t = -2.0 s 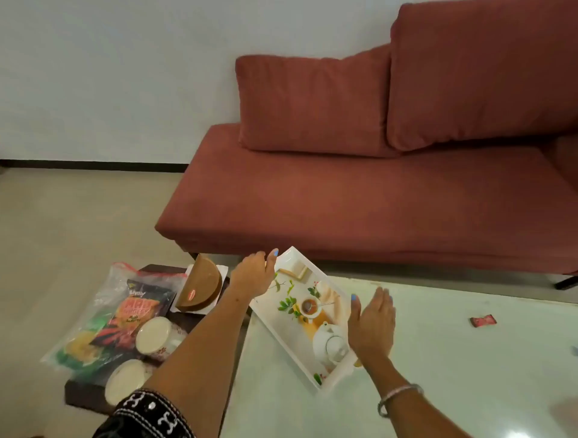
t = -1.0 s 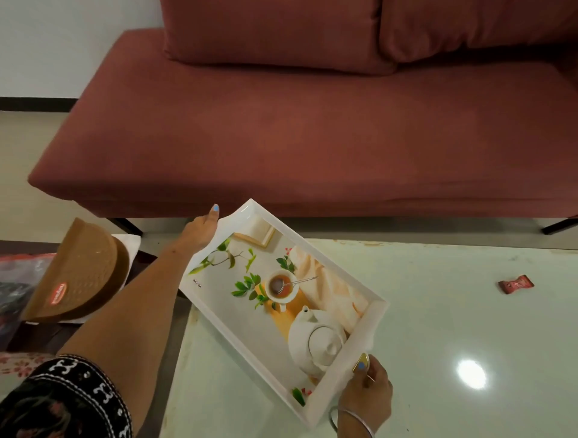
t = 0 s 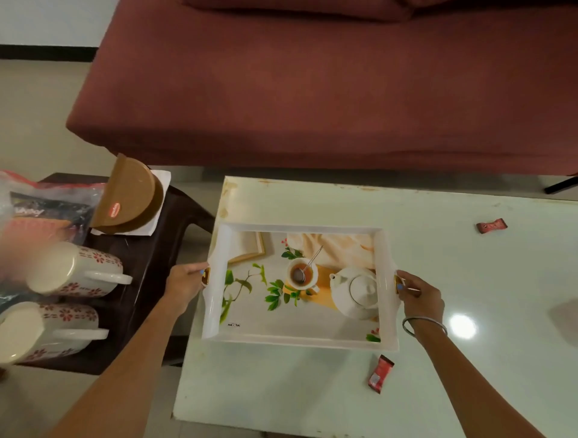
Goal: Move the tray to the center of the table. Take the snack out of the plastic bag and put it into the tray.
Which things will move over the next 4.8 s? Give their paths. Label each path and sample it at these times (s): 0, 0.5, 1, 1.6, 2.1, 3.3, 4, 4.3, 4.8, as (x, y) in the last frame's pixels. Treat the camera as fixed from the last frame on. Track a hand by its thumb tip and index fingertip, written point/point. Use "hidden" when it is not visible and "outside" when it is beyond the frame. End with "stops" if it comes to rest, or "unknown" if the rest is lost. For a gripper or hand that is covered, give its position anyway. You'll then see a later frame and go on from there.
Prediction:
white tray with teapot print: (301, 286) (299, 289) (295, 267) stops
clear zip bag with red seal: (43, 226) (43, 226) (43, 226) (43, 226) (43, 226) (71, 261) outside outside (223, 193)
black and orange snack packet: (43, 226) (43, 226) (43, 226) (43, 226) (43, 226) (87, 256) outside outside (264, 240)
green snack packet: outside outside outside outside outside (41, 288) outside outside (206, 197)
left hand: (208, 275)/(209, 267) (209, 270)/(210, 263) (209, 272)/(207, 261) outside outside outside outside outside (120, 5)/(144, 107)
right hand: (399, 287)/(397, 274) (395, 291)/(393, 279) (384, 274)/(397, 260) (234, 219)/(244, 197) outside (98, 193)/(107, 181) outside outside (153, 29)/(160, 49)

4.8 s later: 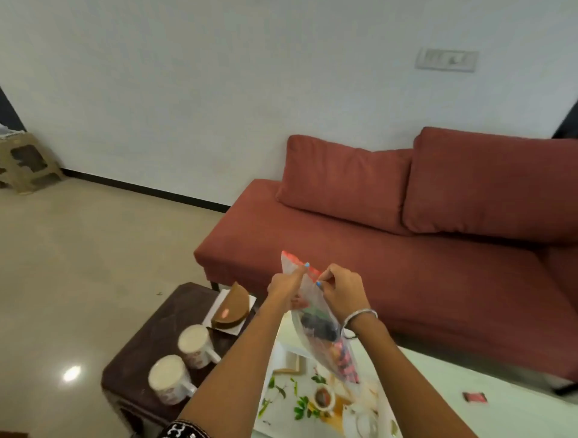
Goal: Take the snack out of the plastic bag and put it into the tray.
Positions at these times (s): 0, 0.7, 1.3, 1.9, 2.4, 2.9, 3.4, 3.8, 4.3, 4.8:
clear zip bag with red seal: (318, 321) (348, 402) (333, 433) (340, 437) (344, 424) (306, 387) (306, 387) (321, 402) (351, 410) (357, 413)
black and orange snack packet: (330, 343) (344, 415) outside (324, 427) (323, 403) (424, 356) (381, 436) outside (421, 429) (421, 429)
green snack packet: (312, 321) (354, 388) (342, 428) (324, 414) (314, 405) (305, 396) (308, 384) (322, 401) (353, 413) (333, 411)
left hand: (310, 266)/(296, 284) (344, 361)/(347, 366) (313, 404)/(320, 378) (317, 407)/(318, 381) (317, 406)/(315, 373) (289, 364)/(290, 340) (284, 370)/(283, 341) (305, 382)/(303, 354) (336, 393)/(332, 360) (336, 404)/(331, 369)
right hand: (324, 282)/(323, 285) (354, 382)/(382, 371) (365, 411)/(356, 406) (306, 426)/(314, 435) (331, 399)/(334, 397) (460, 359)/(442, 348) outside (417, 432)/(425, 437) (332, 419)/(342, 420) (322, 418)/(332, 415)

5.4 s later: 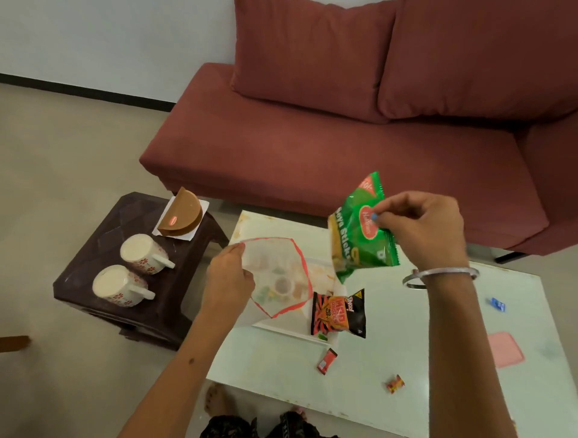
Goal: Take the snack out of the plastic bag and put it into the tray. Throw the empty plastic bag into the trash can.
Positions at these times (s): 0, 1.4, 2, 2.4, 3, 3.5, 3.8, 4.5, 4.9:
clear zip bag with red seal: (274, 278) (292, 279) (307, 298) (290, 260) (357, 303) (510, 421) outside outside outside
green snack packet: (361, 230) (342, 278) stops
left hand: (247, 267)/(245, 243) (263, 266)/(261, 239) (271, 260)/(286, 263) (310, 260)/(277, 217) (336, 288)/(322, 309) outside/(518, 373) outside outside outside
right hand: (373, 217)/(370, 212) (342, 280)/(355, 281) (325, 248)/(299, 261) (290, 248)/(276, 246) (356, 291)/(336, 289) (514, 407)/(499, 404) outside outside outside

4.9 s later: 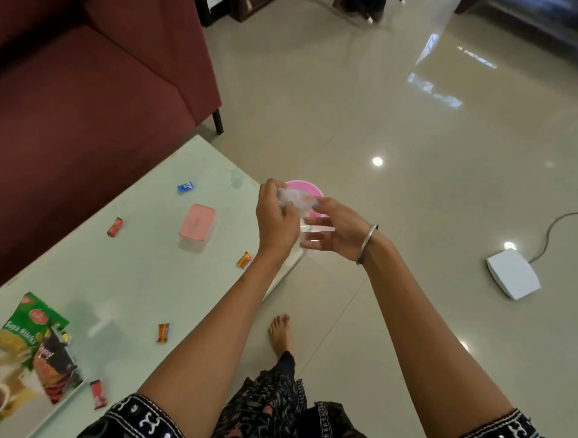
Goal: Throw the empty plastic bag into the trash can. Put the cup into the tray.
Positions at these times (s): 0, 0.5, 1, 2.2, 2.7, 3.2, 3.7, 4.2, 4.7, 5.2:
clear zip bag with red seal: (296, 200) (304, 166) (298, 182) (293, 165) hidden hidden hidden hidden hidden hidden
left hand: (285, 211)/(288, 194) (275, 143)/(291, 147) (271, 154)/(280, 163) (218, 143)/(212, 145) (106, 265)/(100, 262) outside outside outside outside outside
right hand: (306, 204)/(301, 201) (296, 166)/(305, 154) (305, 180)/(301, 178) (271, 119)/(272, 120) (183, 178)/(186, 175) (7, 340)/(20, 321) outside outside outside outside

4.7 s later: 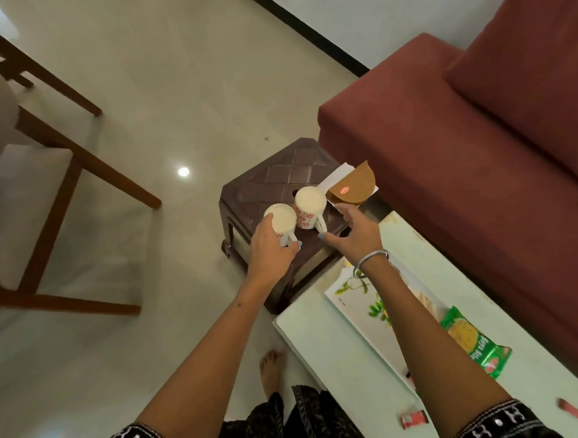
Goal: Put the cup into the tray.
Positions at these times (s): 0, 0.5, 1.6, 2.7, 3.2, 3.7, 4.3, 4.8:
white mug with red flowers: (281, 223) (285, 223) (338, 257) (413, 338) (412, 338) (414, 340) (406, 339) (406, 339)
white mug with red flowers: (310, 207) (309, 206) (360, 231) (415, 308) (410, 308) (409, 308) (425, 310) (426, 313)
left hand: (300, 243)/(274, 214) (293, 239)/(273, 198) (353, 278)/(332, 243) (427, 360)/(406, 320) (425, 358)/(404, 320) (426, 361)/(403, 314) (411, 336)/(392, 307) (367, 258)/(353, 229)
right hand: (318, 233)/(335, 206) (299, 214)/(316, 185) (361, 248)/(370, 212) (424, 326)/(430, 291) (421, 327)/(426, 292) (421, 330)/(427, 291) (446, 315)/(450, 290) (394, 245)/(399, 228)

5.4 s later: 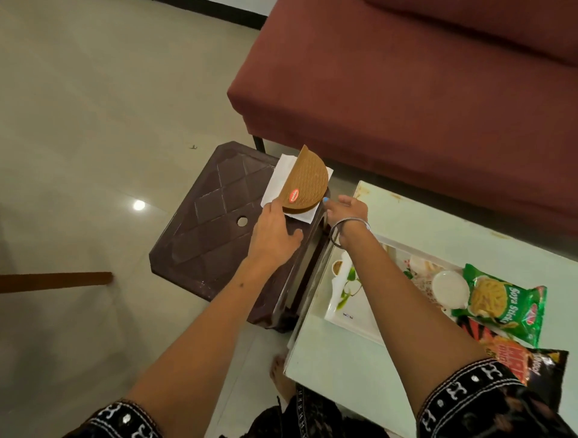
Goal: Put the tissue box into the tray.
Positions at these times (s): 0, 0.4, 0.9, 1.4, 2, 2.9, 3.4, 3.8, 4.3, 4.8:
brown semicircular tissue holder: (303, 182) (305, 179) (320, 179) (379, 271) (371, 278) (369, 278) (376, 267) stops
white paper tissues: (282, 181) (282, 181) (282, 181) (282, 181) (282, 181) (282, 181) (282, 181) (302, 187) (298, 190) (324, 251)
left hand: (300, 229)/(287, 201) (298, 214)/(287, 189) (314, 210)/(302, 185) (371, 288)/(372, 283) (366, 298)/(367, 282) (326, 270)/(328, 255) (276, 195)/(261, 191) (291, 192)/(264, 192) (291, 197)/(287, 193) (327, 247)/(318, 242)
right hand: (322, 201)/(336, 200) (313, 195)/(315, 197) (321, 186)/(325, 185) (387, 286)/(389, 273) (376, 299)/(381, 278) (368, 275)/(377, 261) (310, 199)/(322, 203) (299, 198)/(310, 207) (304, 197)/(312, 208) (326, 251)/(333, 238)

